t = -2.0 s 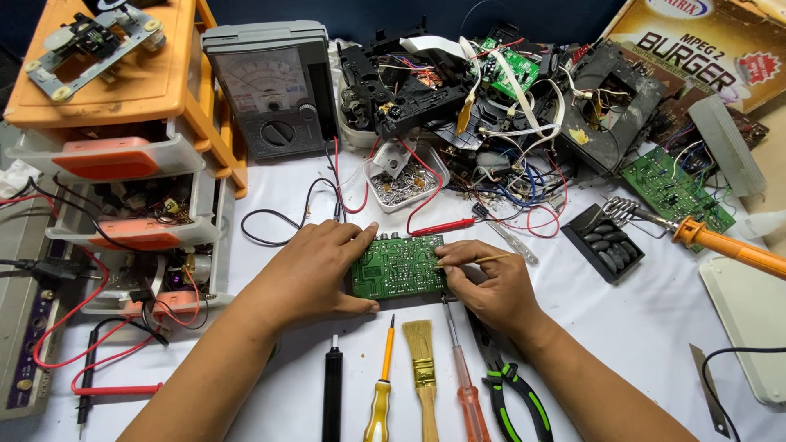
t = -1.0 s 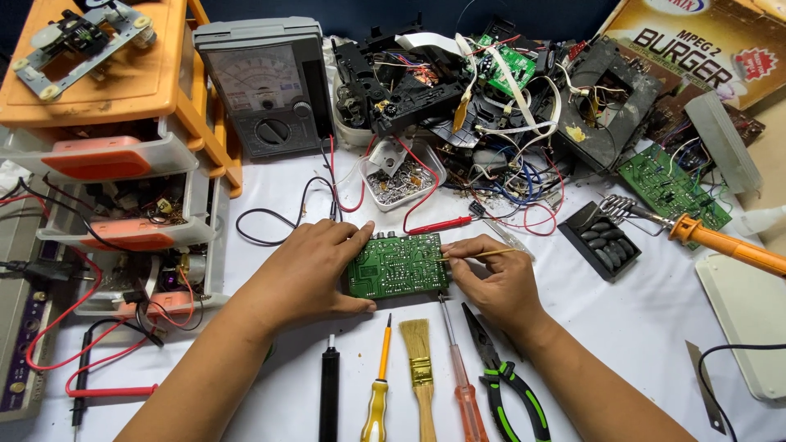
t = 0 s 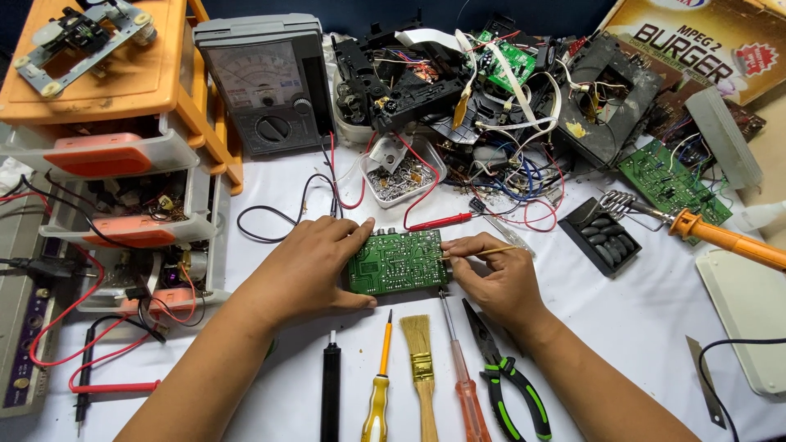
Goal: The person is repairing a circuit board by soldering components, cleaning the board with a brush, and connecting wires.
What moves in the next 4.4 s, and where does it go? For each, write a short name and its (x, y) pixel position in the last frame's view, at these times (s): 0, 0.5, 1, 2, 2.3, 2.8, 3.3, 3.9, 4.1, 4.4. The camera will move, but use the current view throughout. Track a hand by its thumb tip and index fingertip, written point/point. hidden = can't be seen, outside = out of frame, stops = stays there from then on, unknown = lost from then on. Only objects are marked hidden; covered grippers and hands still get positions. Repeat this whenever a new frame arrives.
green and brown circuit board: (397, 262) (397, 261) (396, 261) (403, 252) (403, 256) (395, 266) (386, 271) (394, 261) (396, 268) (397, 292)
thin wooden stick: (481, 252) (481, 255) (510, 225) hidden hidden hidden hidden hidden hidden hidden
left hand: (375, 305)/(369, 225) (376, 306)/(368, 226) (371, 304)/(369, 226) (364, 269)/(394, 219) (364, 274)/(387, 238) (355, 294)/(384, 241) (362, 304)/(382, 248) (372, 291)/(396, 226) (373, 327)/(401, 225) (367, 309)/(391, 223)
right hand: (452, 257)/(450, 257) (450, 257)/(447, 259) (487, 231)/(477, 222) (460, 263)/(449, 242) (455, 259)/(449, 248) (437, 267)/(439, 263) (428, 270)/(433, 268) (450, 265)/(448, 263) (449, 269)/(448, 266) (444, 279)/(448, 276)

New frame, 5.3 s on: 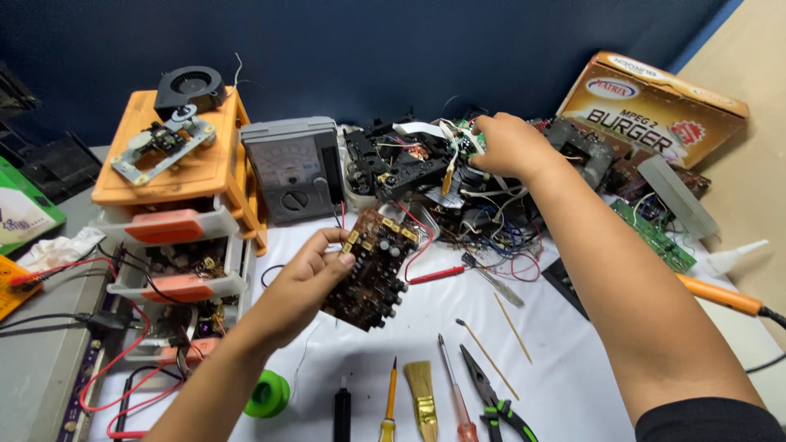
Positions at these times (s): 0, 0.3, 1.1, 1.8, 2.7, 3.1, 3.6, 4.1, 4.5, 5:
green and brown circuit board: (370, 269) (363, 269) (358, 272) (356, 271) (357, 270) (355, 268) (353, 268) (351, 272) (335, 255) (318, 246)
small green circuit board with cables: (473, 140) (472, 133) (512, 87) (537, 72) (560, 20) (516, 13) (510, 19) (471, 218) (440, 295) (451, 293)
white ribbon cable: hidden hidden hidden (583, 71) (594, 45) (525, 36) (526, 22) (431, 218) (402, 269) (415, 276)
left hand: (345, 260)/(352, 244) (344, 257)/(351, 248) (341, 258)/(347, 251) (339, 257)/(346, 250) (338, 257)/(345, 249) (338, 256)/(344, 249) (335, 255)/(342, 247) (335, 257)/(341, 250) (312, 249)/(314, 239) (294, 241)/(295, 231)
right hand: (473, 159)/(475, 133) (474, 151)/(478, 125) (509, 70)/(525, 93) (556, 57)/(540, 65) (585, 0)/(560, 2) (538, 17)/(522, 8) (530, 42)/(525, 13) (485, 248)/(478, 238) (454, 326)/(441, 311) (459, 322)/(452, 303)

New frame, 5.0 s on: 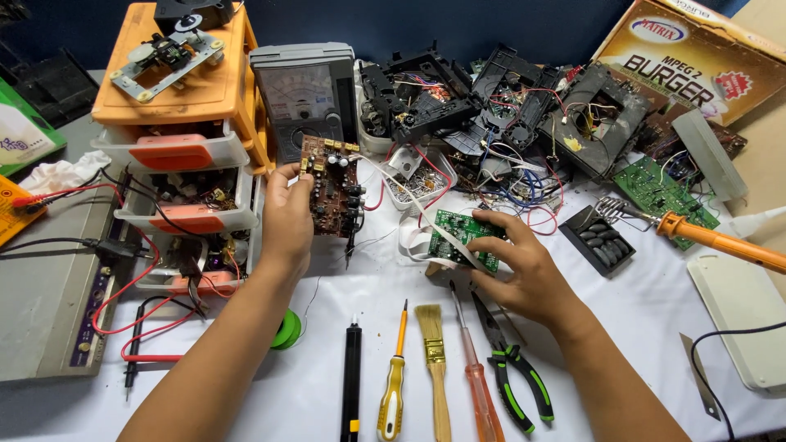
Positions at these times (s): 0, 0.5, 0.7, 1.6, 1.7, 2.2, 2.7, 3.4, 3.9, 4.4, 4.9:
green and brown circuit board: (329, 187) (346, 191) (350, 193) (373, 205) (374, 205) (384, 207) (368, 201) (402, 207) (432, 238) (429, 231) (427, 244)
white ribbon cable: (430, 221) (431, 211) (434, 213) (477, 193) (493, 213) (487, 225) (560, 223) (507, 248) (504, 237) (504, 240) (501, 250)
left hand: (305, 179)/(305, 169) (326, 183)/(329, 169) (330, 184)/(334, 170) (347, 199)/(354, 186) (350, 199)/(357, 184) (357, 204)/(364, 188) (345, 195)/(350, 182) (372, 222)/(372, 198) (424, 273)/(436, 268) (406, 249)/(413, 192) (403, 239)/(400, 240)
right hand: (473, 270)/(468, 249) (480, 270)/(474, 241) (476, 266)/(470, 241) (472, 230)/(470, 203) (498, 222)/(482, 223) (482, 249)/(476, 235) (557, 226)/(559, 219) (520, 246)/(519, 237) (482, 246)/(471, 226) (475, 244)/(466, 225) (479, 251)/(460, 250)

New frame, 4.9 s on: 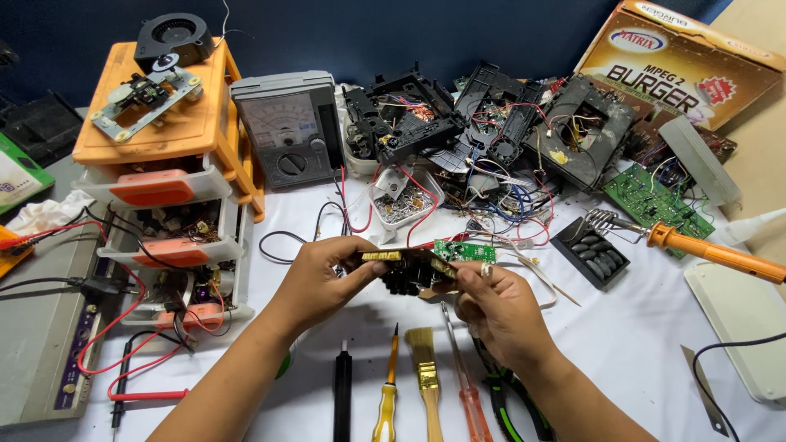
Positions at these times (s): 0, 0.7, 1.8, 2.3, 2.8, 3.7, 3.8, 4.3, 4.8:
green and brown circuit board: (409, 268) (404, 268) (390, 256) (385, 251) (377, 243) (376, 241) (374, 239) (373, 234) (372, 233)
white ribbon cable: (485, 270) (482, 274) (452, 312) (444, 311) (411, 336) (415, 332) (437, 313) (466, 262) (465, 270)
left hand: (383, 265)/(381, 265) (381, 257)/(375, 267) (355, 256)/(344, 188) (356, 252)/(336, 181) (350, 246)/(328, 179) (347, 245)/(324, 177) (346, 243)/(321, 177) stops
right hand: (463, 272)/(444, 272) (458, 277)/(453, 275) (446, 309)/(434, 283) (443, 300)/(427, 281) (412, 320)/(395, 300) (419, 318)/(403, 295) (420, 333)/(419, 276) (463, 287)/(453, 258) (462, 278)/(449, 255)

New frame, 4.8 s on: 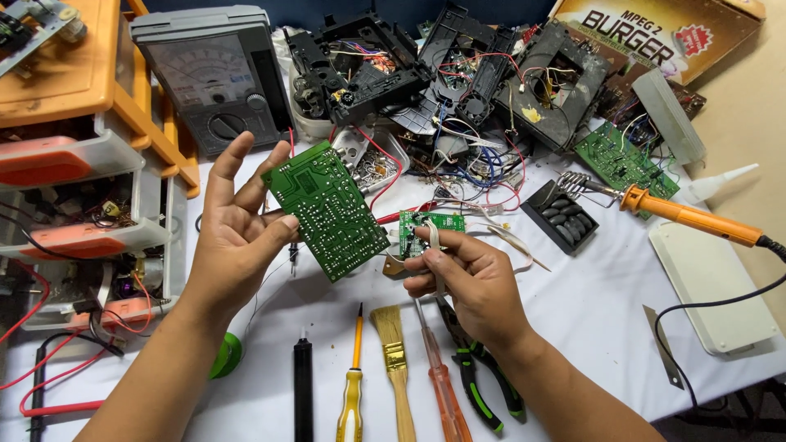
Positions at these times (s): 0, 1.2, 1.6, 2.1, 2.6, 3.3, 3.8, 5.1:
green and brown circuit board: (325, 210) (355, 238) (359, 241) (353, 232) (342, 215) (342, 214) (333, 211) (295, 190)
white ribbon cable: (434, 246) (403, 252) (408, 247) (406, 250) (410, 262) (415, 266) (419, 290) (403, 301)
left hand: (293, 220)/(250, 140) (316, 228)/(324, 193) (322, 229)/(333, 207) (314, 235)/(310, 172) (311, 228)/(291, 164) (311, 228)/(297, 177) (301, 220)/(290, 172) (264, 205)/(222, 145)
right hand: (430, 255)/(417, 230) (408, 274)/(409, 250) (414, 269)/(414, 244) (408, 272)/(412, 251) (415, 271)/(405, 268) (415, 279)/(415, 277) (410, 298)/(406, 300) (464, 230)/(457, 219)

